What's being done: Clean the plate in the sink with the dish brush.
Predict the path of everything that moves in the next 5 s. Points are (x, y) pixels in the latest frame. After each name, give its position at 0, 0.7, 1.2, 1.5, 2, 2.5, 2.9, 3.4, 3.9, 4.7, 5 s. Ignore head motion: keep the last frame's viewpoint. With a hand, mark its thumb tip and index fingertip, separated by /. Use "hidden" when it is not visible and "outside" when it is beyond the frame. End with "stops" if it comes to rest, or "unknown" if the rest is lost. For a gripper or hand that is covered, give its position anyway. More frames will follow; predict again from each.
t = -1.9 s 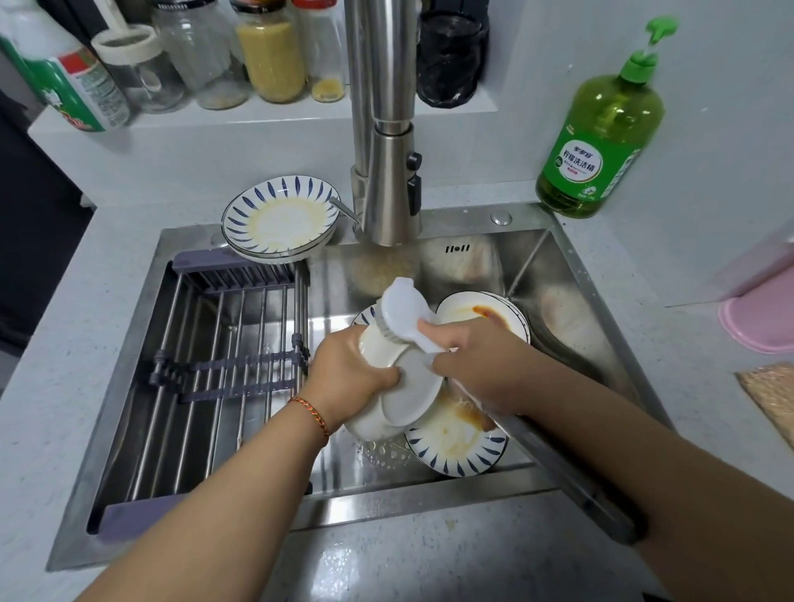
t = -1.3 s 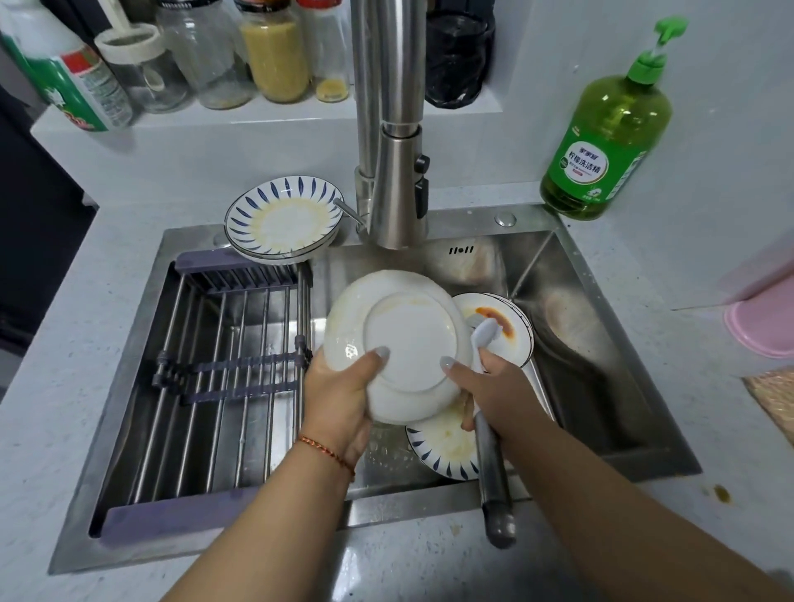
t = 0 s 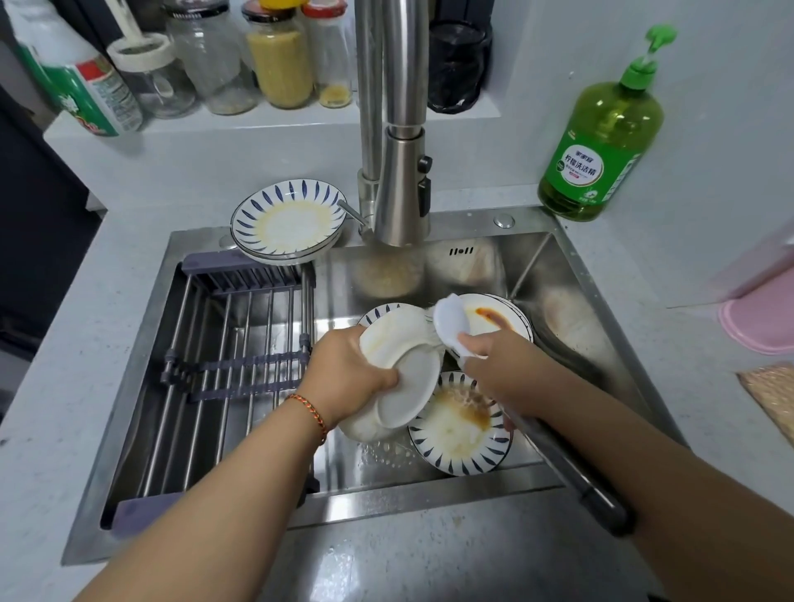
long-handled dish brush: (519, 416) (512, 412) (480, 435) (509, 412) (517, 420) (507, 418) (510, 408) (512, 422) (480, 451) (502, 450) (447, 469)
blue-striped white plate: (392, 372) (391, 372) (381, 344) (398, 368) (381, 355) (382, 367) (388, 368) (384, 363) (385, 371) (369, 363) (370, 356)
left hand: (400, 377)/(389, 350) (397, 375)/(389, 347) (369, 351)/(352, 328) (382, 373)/(369, 340) (379, 365)/(362, 340) (385, 379)/(369, 352) (393, 377)/(373, 349) (368, 356)/(358, 339) (376, 365)/(370, 339) (358, 357)/(346, 333) (352, 354)/(342, 335)
right hand: (465, 353)/(454, 327) (453, 350)/(442, 330) (434, 359)/(445, 363) (443, 363)/(449, 340) (476, 358)/(466, 337) (457, 355)/(447, 346) (459, 345)/(446, 334) (468, 344)/(459, 305) (428, 372)/(415, 324) (449, 377)/(433, 331) (415, 431)/(402, 369)

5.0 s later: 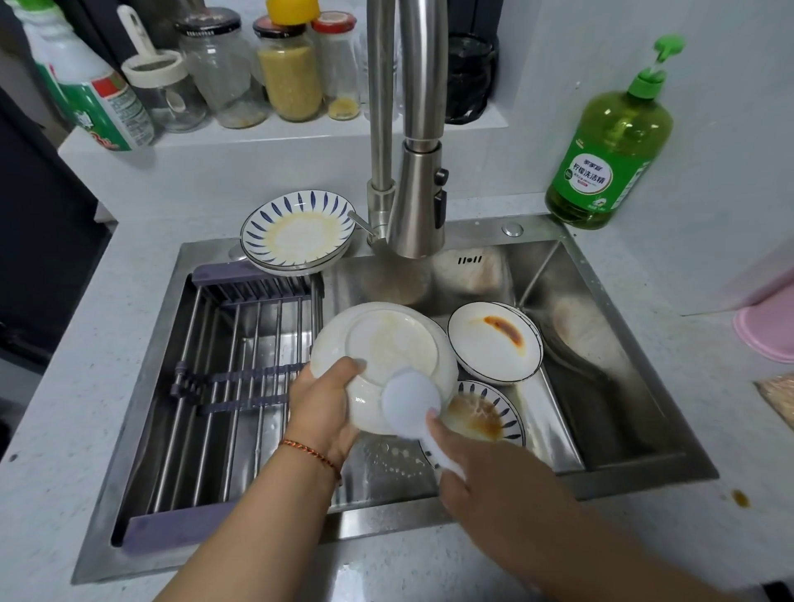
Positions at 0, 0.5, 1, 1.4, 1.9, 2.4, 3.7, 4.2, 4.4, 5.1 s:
long-handled dish brush: (465, 484) (542, 421) (535, 421) (557, 409) (544, 425) (484, 431) (564, 448) (573, 435) (576, 430) (535, 449)
blue-striped white plate: (383, 367) (404, 375) (402, 382) (419, 351) (285, 275) (283, 237) (297, 226) stops
white plate with dark rim: (494, 341) (494, 341) (494, 341) (494, 341) (494, 341) (494, 341) (494, 341) (494, 341) (503, 328) (453, 365)
left hand: (364, 365)/(353, 345) (380, 382)/(375, 342) (391, 395)/(376, 349) (404, 397)/(411, 376) (259, 348)/(306, 312) (283, 268)/(313, 245) (440, 383)/(444, 394) (470, 362)/(463, 374) (467, 360)/(461, 367) (416, 386)/(418, 388)
right hand: (432, 445)/(417, 381) (483, 351)/(469, 308) (481, 354)/(466, 328) (509, 345)/(500, 317) (504, 371)/(494, 342) (446, 378)/(436, 345) (530, 396)/(522, 363) (540, 395)/(534, 366) (548, 397)/(539, 367) (508, 413)/(496, 404)

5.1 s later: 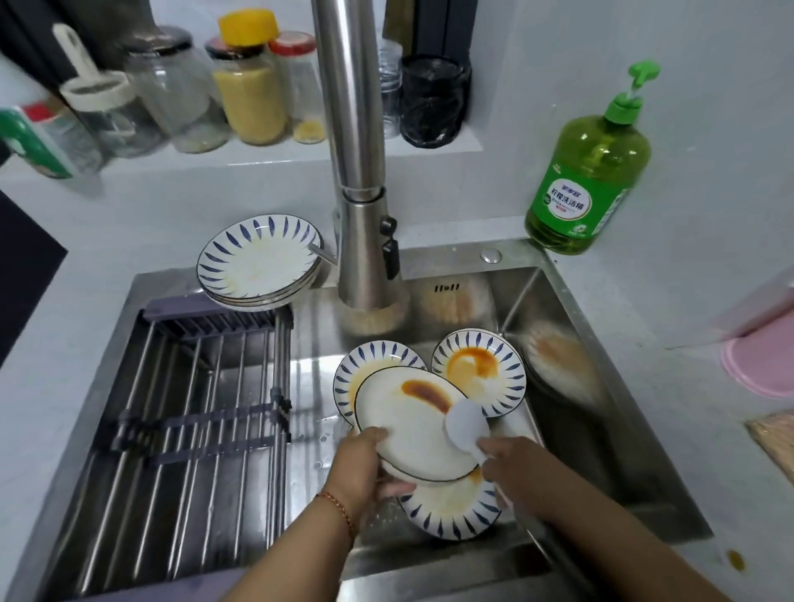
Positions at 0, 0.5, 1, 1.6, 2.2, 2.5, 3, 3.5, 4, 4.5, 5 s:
long-handled dish brush: (515, 503) (439, 554) (432, 487) (469, 531) (441, 509) (464, 490) (532, 531) (478, 567) (475, 471) (435, 486) (538, 524)
white plate with dark rim: (418, 423) (380, 445) (376, 463) (382, 470) (396, 483) (394, 480) (377, 466) (392, 463) (400, 464) (393, 452) (371, 440)
left hand: (387, 431)/(390, 431) (317, 433)/(366, 446) (320, 436)/(359, 444) (315, 436)/(359, 440) (325, 441)/(365, 445) (323, 439)/(361, 447) (307, 431)/(346, 436) (322, 425)/(361, 440) (339, 429)/(370, 440) (332, 422)/(367, 433) (307, 407)/(341, 418)
right hand: (485, 463)/(474, 449) (386, 499)/(378, 490) (386, 438)/(390, 427) (389, 469)/(389, 466) (391, 453)/(381, 448) (401, 435)/(402, 450) (461, 475)/(456, 479) (411, 491)/(394, 472) (428, 404)/(417, 414) (390, 416)/(386, 418) (464, 481)/(456, 469)

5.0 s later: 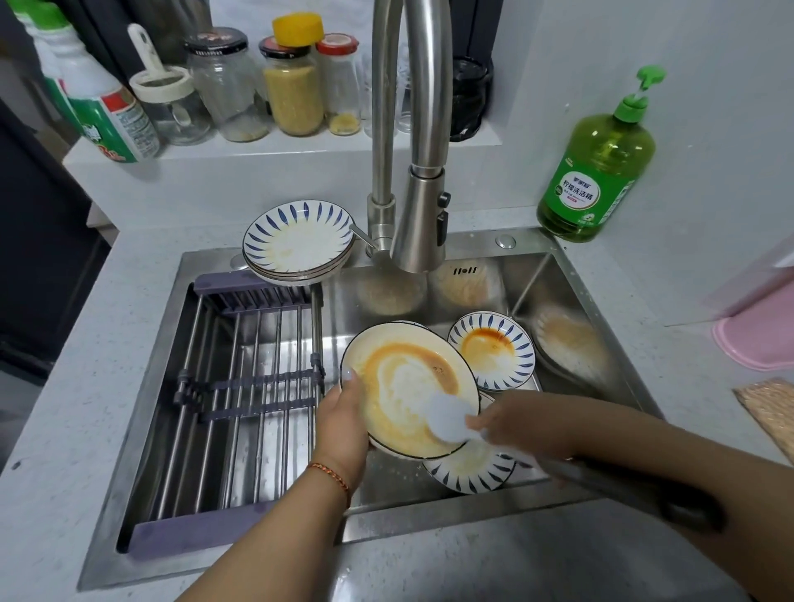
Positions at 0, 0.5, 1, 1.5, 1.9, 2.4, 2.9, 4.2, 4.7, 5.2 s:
long-handled dish brush: (552, 462) (481, 452) (482, 429) (539, 446) (542, 425) (530, 430) (528, 422) (538, 438) (551, 423) (515, 440)
white plate with dark rim: (409, 390) (425, 407) (434, 412) (420, 408) (419, 406) (426, 398) (434, 392) (417, 407) (416, 404) (412, 363)
left hand: (350, 365)/(378, 376) (368, 375)/(395, 387) (374, 377)/(403, 389) (359, 375)/(389, 391) (354, 381)/(388, 392) (361, 388)/(396, 393) (447, 487)/(441, 437) (416, 407)/(409, 383) (416, 407)/(407, 383) (399, 372)/(378, 351)
right hand: (488, 427)/(479, 421) (423, 402)/(404, 395) (429, 387)/(429, 388) (492, 397)/(484, 376) (474, 378)/(487, 357) (487, 396)/(493, 394) (489, 388)/(495, 387) (469, 368)/(448, 360) (475, 359)/(458, 360) (463, 379)/(470, 377)

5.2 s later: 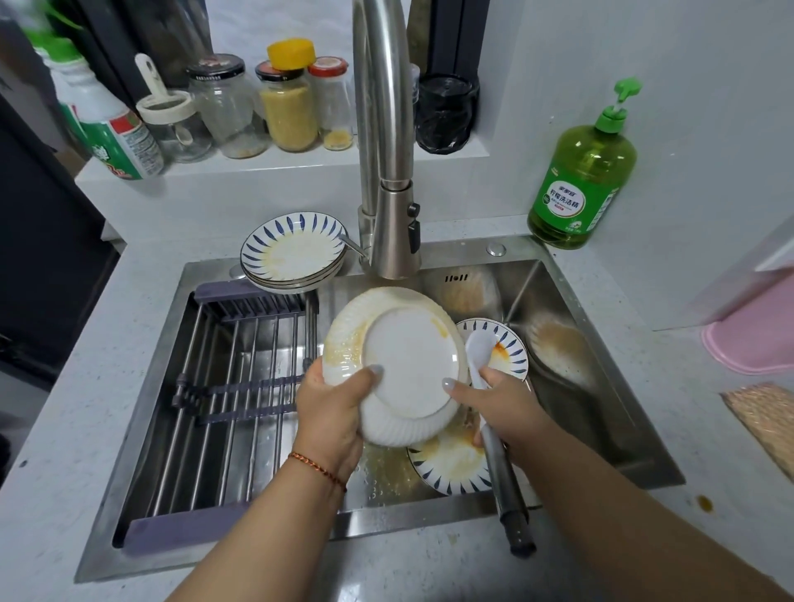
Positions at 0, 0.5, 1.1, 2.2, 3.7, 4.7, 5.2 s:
long-handled dish brush: (494, 441) (523, 401) (492, 447) (486, 439) (526, 427) (482, 453) (485, 436)
white plate with dark rim: (395, 366) (413, 393) (383, 400) (384, 401) (383, 388) (379, 392) (378, 398)
left hand: (381, 374)/(361, 355) (406, 397)/(392, 362) (395, 398)/(386, 375) (390, 404)/(382, 374) (377, 399)/(363, 365) (378, 397)/(371, 366) (376, 401)/(360, 370)
right hand: (443, 381)/(452, 380) (460, 387)/(469, 311) (427, 395)/(412, 346) (417, 378)/(390, 345) (488, 367)/(470, 357) (437, 378)/(423, 345) (439, 367)/(423, 364)

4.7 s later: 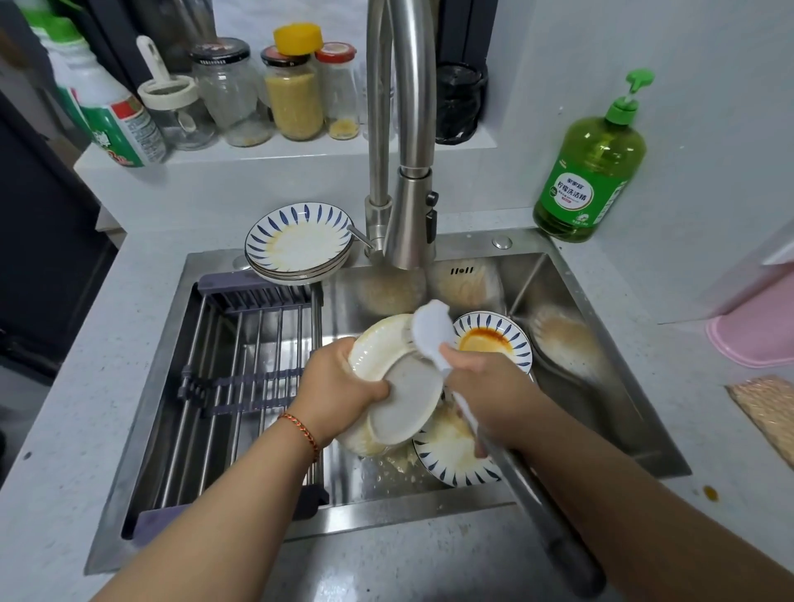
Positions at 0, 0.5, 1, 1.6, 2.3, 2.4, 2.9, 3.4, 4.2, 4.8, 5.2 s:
long-handled dish brush: (496, 444) (499, 428) (488, 442) (529, 414) (479, 489) (497, 469) (514, 450) (535, 466) (505, 484) (506, 461) (516, 479)
white plate with dark rim: (391, 384) (390, 390) (385, 358) (410, 404) (407, 386) (398, 391) (399, 388) (383, 369) (371, 364) (379, 367) (377, 367)
left hand: (389, 389)/(382, 358) (387, 393)/(371, 362) (371, 371)/(350, 343) (394, 411)/(381, 370) (403, 406)/(392, 372) (400, 402)/(386, 369) (393, 403)/(393, 375) (374, 365)/(355, 342) (357, 356)/(347, 338) (367, 356)/(359, 338) (367, 357)/(358, 340)
right hand: (450, 370)/(435, 336) (452, 358)/(435, 355) (434, 383)/(473, 353) (463, 394)/(479, 317) (400, 415)/(381, 368) (426, 390)/(407, 346) (434, 378)/(409, 342) (490, 391)/(475, 360) (447, 415)/(427, 368) (443, 375)/(430, 355) (454, 385)/(436, 376)

